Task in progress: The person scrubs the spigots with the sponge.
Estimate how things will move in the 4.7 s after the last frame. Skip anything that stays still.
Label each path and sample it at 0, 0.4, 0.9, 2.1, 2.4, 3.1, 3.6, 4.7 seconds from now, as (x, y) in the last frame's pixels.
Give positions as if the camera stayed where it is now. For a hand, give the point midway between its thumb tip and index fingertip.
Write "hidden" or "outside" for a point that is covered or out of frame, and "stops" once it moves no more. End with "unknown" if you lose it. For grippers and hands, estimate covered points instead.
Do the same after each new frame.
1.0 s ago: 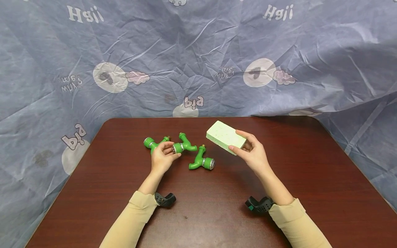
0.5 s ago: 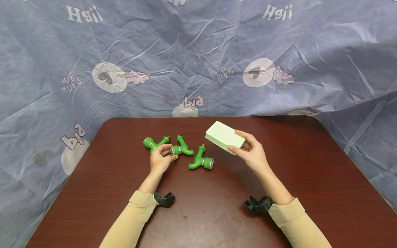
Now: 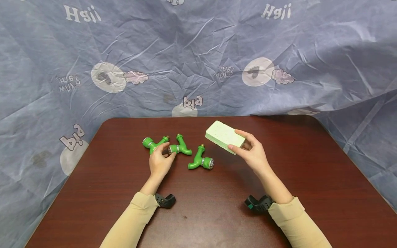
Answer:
pale green sponge: (225, 136) (225, 136) (225, 136) (225, 136) (225, 137) (222, 138) (219, 138) (214, 143)
green plastic spigot: (200, 160) (200, 160) (200, 160) (198, 158) (198, 157) (199, 153) (200, 152) (195, 149)
left hand: (176, 147) (188, 147) (201, 161) (196, 160) (194, 156) (194, 151) stops
right hand: (237, 139) (237, 139) (237, 139) (237, 139) (237, 139) (233, 141) (231, 142) (227, 147)

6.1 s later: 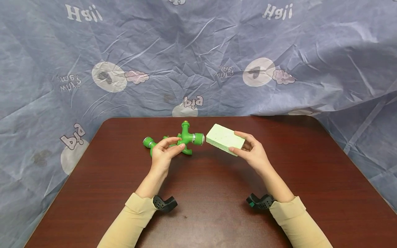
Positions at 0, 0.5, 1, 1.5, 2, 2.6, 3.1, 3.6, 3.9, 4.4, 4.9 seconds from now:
pale green sponge: (225, 139) (224, 141) (226, 139) (227, 136) (214, 143) (218, 141) (222, 138) (225, 135) (221, 137) (223, 140) (224, 139)
green plastic spigot: (189, 138) (190, 138) (194, 140) (194, 140) (195, 154) (195, 150) (194, 148) (196, 143) (197, 146) (195, 142) (198, 143)
left hand: (186, 143) (186, 142) (190, 146) (189, 146) (196, 150) (195, 149) (192, 147) (188, 144) (188, 143) (184, 141) (191, 146)
right hand: (237, 141) (235, 142) (238, 140) (239, 138) (227, 147) (229, 145) (233, 142) (236, 138) stops

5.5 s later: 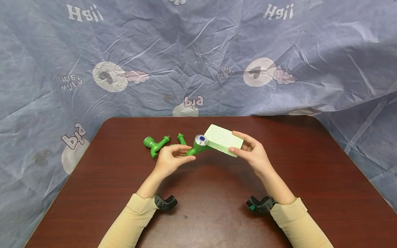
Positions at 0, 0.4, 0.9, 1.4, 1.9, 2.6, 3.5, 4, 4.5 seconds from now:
green plastic spigot: (198, 147) (200, 147) (200, 148) (199, 146) (195, 141) (191, 139) (195, 140) (195, 142) (193, 148)
left hand: (197, 154) (198, 154) (198, 154) (197, 152) (194, 148) (191, 145) (193, 147) (195, 148) (197, 145)

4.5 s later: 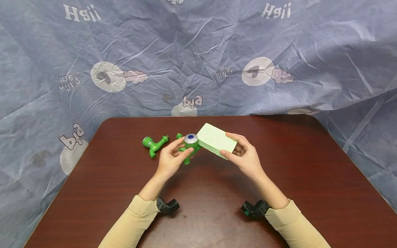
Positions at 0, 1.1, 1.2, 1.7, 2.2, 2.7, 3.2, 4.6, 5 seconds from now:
pale green sponge: (216, 141) (213, 144) (213, 143) (213, 142) (214, 141) (221, 135) (223, 133) (225, 137) (225, 136)
green plastic spigot: (191, 147) (190, 150) (190, 151) (190, 145) (193, 147) (199, 146) (200, 149) (198, 145) (198, 145)
left hand: (195, 144) (193, 150) (193, 152) (190, 148) (189, 143) (191, 145) (193, 146) (190, 143) (190, 142)
right hand: (228, 143) (225, 145) (224, 145) (226, 146) (226, 145) (232, 140) (234, 139) (237, 140) (238, 138)

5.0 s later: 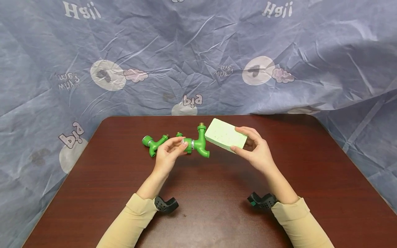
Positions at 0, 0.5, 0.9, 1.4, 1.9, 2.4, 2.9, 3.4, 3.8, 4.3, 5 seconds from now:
pale green sponge: (226, 136) (224, 140) (221, 142) (222, 138) (224, 136) (224, 134) (230, 130) (230, 134) (230, 136) (229, 142) (229, 145)
green plastic spigot: (198, 144) (196, 141) (194, 142) (194, 140) (195, 140) (200, 144) (194, 138) (195, 144) (197, 149) (197, 155) (196, 156)
left hand: (190, 142) (187, 140) (186, 139) (185, 138) (187, 142) (193, 144) (186, 140) (188, 143) (191, 148) (192, 153) (192, 153)
right hand: (239, 138) (236, 142) (234, 143) (236, 140) (237, 139) (237, 138) (242, 133) (242, 136) (240, 139) (238, 144) (238, 147)

